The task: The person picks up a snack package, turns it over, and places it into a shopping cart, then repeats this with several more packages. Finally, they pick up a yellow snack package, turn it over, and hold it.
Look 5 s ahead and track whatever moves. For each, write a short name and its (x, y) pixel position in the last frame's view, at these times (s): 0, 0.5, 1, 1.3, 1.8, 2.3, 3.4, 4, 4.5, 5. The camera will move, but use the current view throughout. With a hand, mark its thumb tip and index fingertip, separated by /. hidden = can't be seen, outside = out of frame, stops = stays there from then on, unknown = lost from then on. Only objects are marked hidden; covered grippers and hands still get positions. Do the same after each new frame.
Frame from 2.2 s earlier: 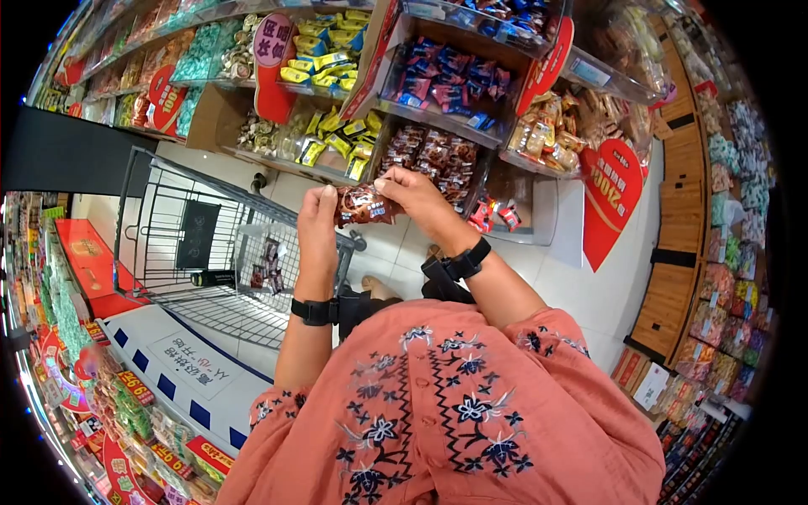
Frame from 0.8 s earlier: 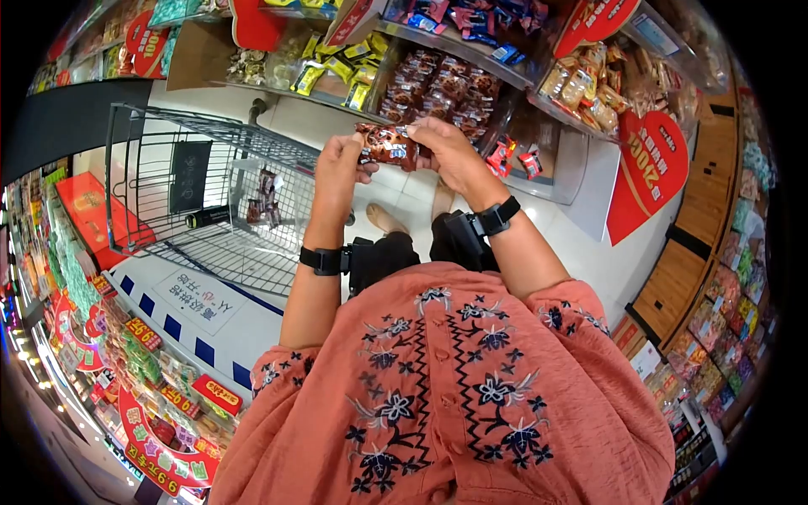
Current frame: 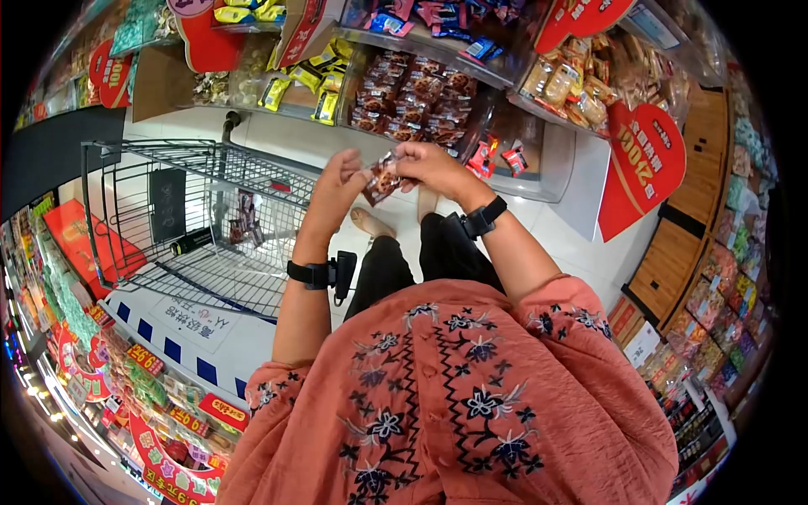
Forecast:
brown cookie packet: (384, 178) (416, 114) hidden hidden hidden hidden hidden hidden hidden hidden
brown cookie packet: hidden hidden hidden hidden (241, 199) (256, 207) (193, 255) (231, 215) (266, 206) (296, 185)
left hand: (364, 175)/(359, 156) (311, 212)/(309, 202) (218, 239)/(221, 236) (235, 236)/(238, 238) (250, 206)/(235, 198) (266, 212)/(253, 207) (181, 277)/(181, 244) (193, 226)/(211, 219) (213, 182)/(231, 178) (234, 161)/(255, 168)
right hand: (390, 164)/(388, 164) (423, 107)/(434, 110) (339, 187)/(340, 190) (282, 236)/(285, 238) (275, 234)/(278, 237) (275, 232)/(277, 235) (208, 234)/(216, 237) (256, 189)/(262, 193) (287, 179)/(301, 181) (330, 166)/(341, 171)

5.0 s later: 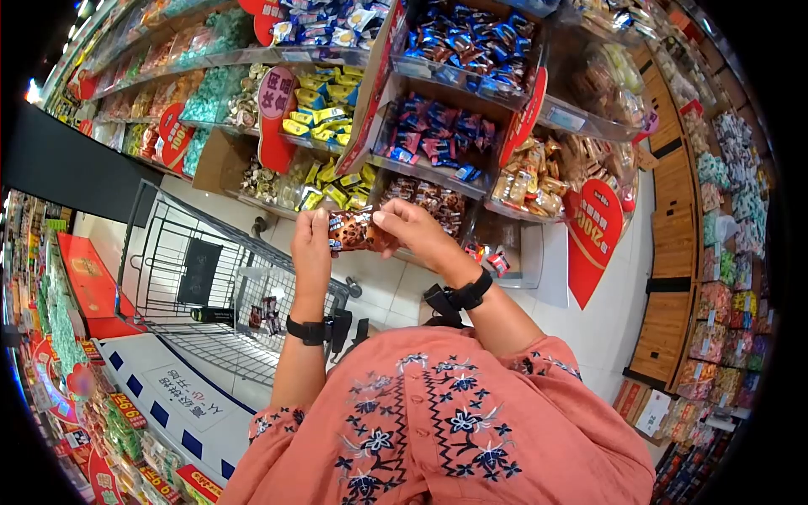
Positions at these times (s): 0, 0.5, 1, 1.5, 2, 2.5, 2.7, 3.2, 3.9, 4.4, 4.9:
brown cookie packet: (356, 231) (371, 227) (380, 226) (394, 227) (402, 222) (427, 232) (429, 232) (430, 211) hidden hidden hidden
left hand: (321, 210)/(329, 221) (340, 210)/(349, 220) (354, 220)/(359, 226) (368, 221)/(372, 228) (365, 225)/(369, 228) (358, 251)/(361, 255) (357, 257)/(360, 263) (351, 269)/(356, 276) (427, 248)/(427, 254) (337, 274)/(340, 282) (270, 314)/(269, 318)
right hand: (379, 219)/(382, 226) (394, 224)/(399, 229) (401, 223)/(404, 228) (409, 219)/(403, 222) (420, 215)/(414, 219) (439, 226)/(436, 230) (438, 226)/(436, 229) (434, 209)/(436, 208) (412, 198)/(408, 202) (378, 247)/(375, 253) (323, 289)/(323, 294)

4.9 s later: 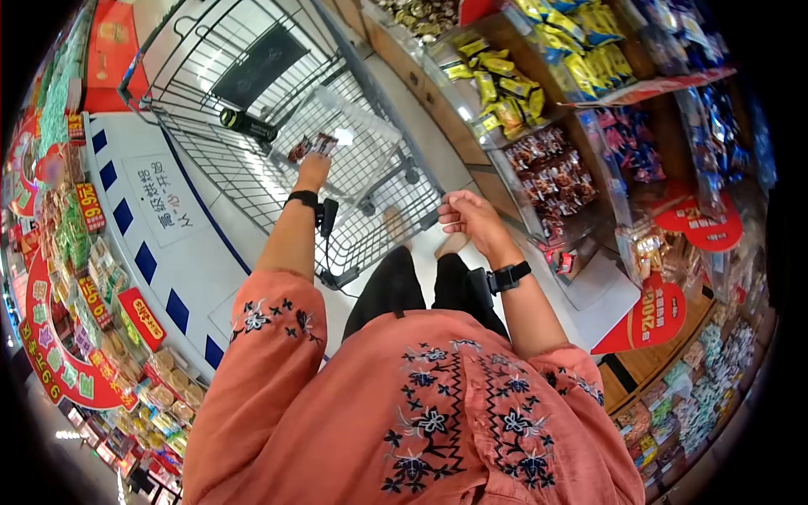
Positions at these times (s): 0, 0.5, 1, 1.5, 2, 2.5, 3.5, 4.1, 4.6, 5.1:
brown cookie packet: (324, 144) (324, 144) (330, 142) (335, 146) (383, 157) (483, 206) (486, 203) (490, 198) (514, 217) (561, 207)
left hand: (329, 161)/(323, 163) (325, 153)/(315, 144) (335, 153)/(321, 139) (339, 144)/(336, 142) (367, 160)/(390, 150) (476, 218)/(476, 200) (470, 195)/(468, 184) (467, 183)/(460, 184) (503, 198)/(496, 198) (505, 205)/(495, 199)
right hand: (455, 197)/(446, 199) (413, 196)/(406, 199) (413, 192)/(405, 196) (414, 195)/(407, 198) (446, 175)/(435, 165) (531, 204)/(520, 201) (522, 224)/(511, 220) (521, 217)/(514, 221) (550, 228)/(543, 226) (578, 219)/(573, 213)

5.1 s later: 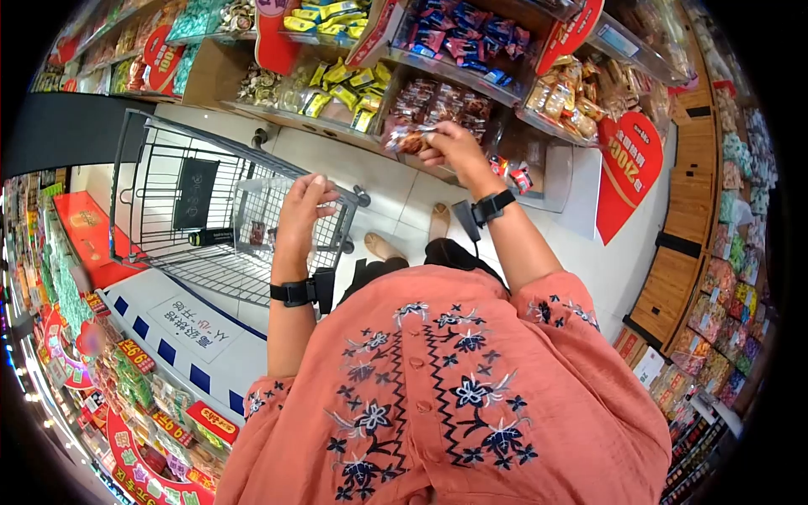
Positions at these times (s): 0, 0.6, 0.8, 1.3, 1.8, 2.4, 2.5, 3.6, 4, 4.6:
brown cookie packet: (410, 139) (440, 141) (431, 140) hidden hidden hidden hidden hidden hidden hidden
brown cookie packet: (273, 238) (273, 238) (273, 238) (273, 238) (273, 238) (274, 232) (279, 230) (298, 188) (327, 178) (348, 167)
left hand: (320, 179)/(327, 179) (306, 205)/(312, 208) (306, 211)/(313, 213) (243, 233)/(248, 232) (264, 240)/(257, 242) (284, 237)/(270, 238) (286, 237)/(273, 237) (273, 198)/(298, 195) (296, 188)/(303, 190) (310, 164)/(318, 160)
right hand: (429, 135)/(426, 135) (457, 136)/(455, 135) (451, 138)/(449, 137) (389, 145)/(387, 148) (318, 219)/(319, 223) (311, 220)/(313, 225) (311, 220)/(313, 224) (313, 168)/(315, 172) (348, 154)/(348, 160) (366, 135)/(368, 142)

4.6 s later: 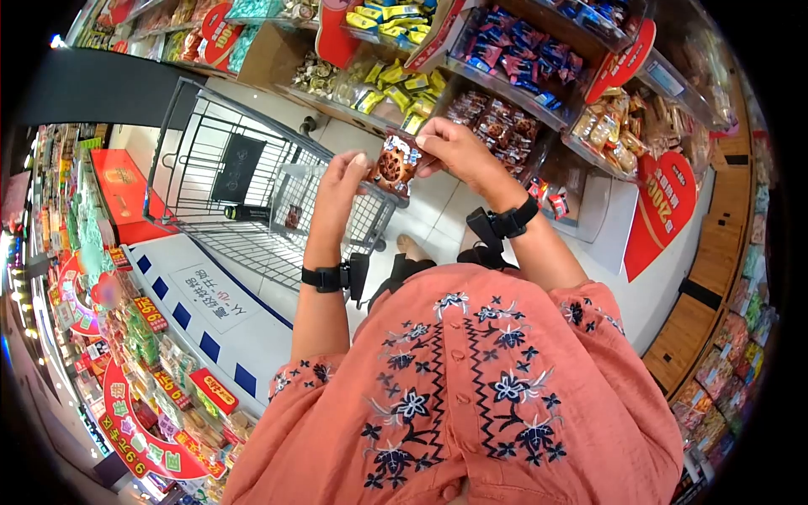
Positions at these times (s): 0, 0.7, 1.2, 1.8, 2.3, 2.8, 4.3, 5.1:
brown cookie packet: (396, 165) (432, 156) (487, 141) (486, 139) (491, 143) (500, 144) hidden hidden
left hand: (361, 157)/(368, 154) (413, 143)/(412, 145) (385, 158)/(387, 162) (397, 162)/(401, 167) (472, 135)/(472, 137) (463, 139)/(459, 142) (293, 220)/(291, 218) (293, 203)/(296, 202)
right hand: (418, 138)/(418, 145) (440, 154)/(438, 154) (494, 138)/(492, 135) (496, 134)/(492, 132) (507, 138)/(498, 137) (514, 140)/(514, 143) (369, 184)/(377, 176) (371, 185)/(378, 180)

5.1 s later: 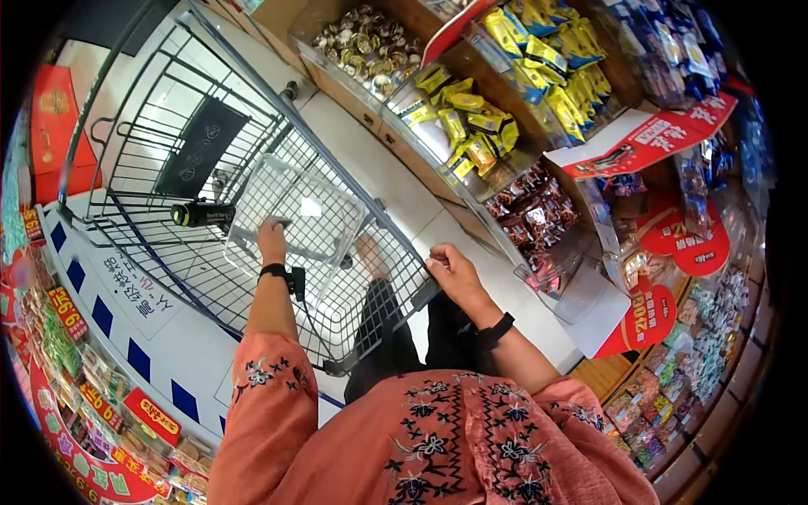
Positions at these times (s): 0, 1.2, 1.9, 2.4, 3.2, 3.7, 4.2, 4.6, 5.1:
brown cookie packet: (279, 225) (586, 298) (604, 303) (604, 315) (572, 310) (558, 258) (548, 258) (539, 248) hidden
left hand: (279, 224)/(280, 220) (577, 312)/(566, 294) (598, 301)/(587, 292) (603, 327)/(614, 290) (590, 301)/(577, 290) (545, 292)/(522, 279) (527, 303)/(508, 293) (475, 293)/(450, 273) (422, 296)/(416, 273)
right hand: (429, 263)/(433, 253) (605, 300)/(596, 282) (618, 311)/(612, 310) (618, 313)/(611, 309) (602, 304)/(586, 292) (566, 262)/(565, 256) (568, 246)/(559, 244) (564, 249)/(556, 247) (542, 247)/(533, 248)

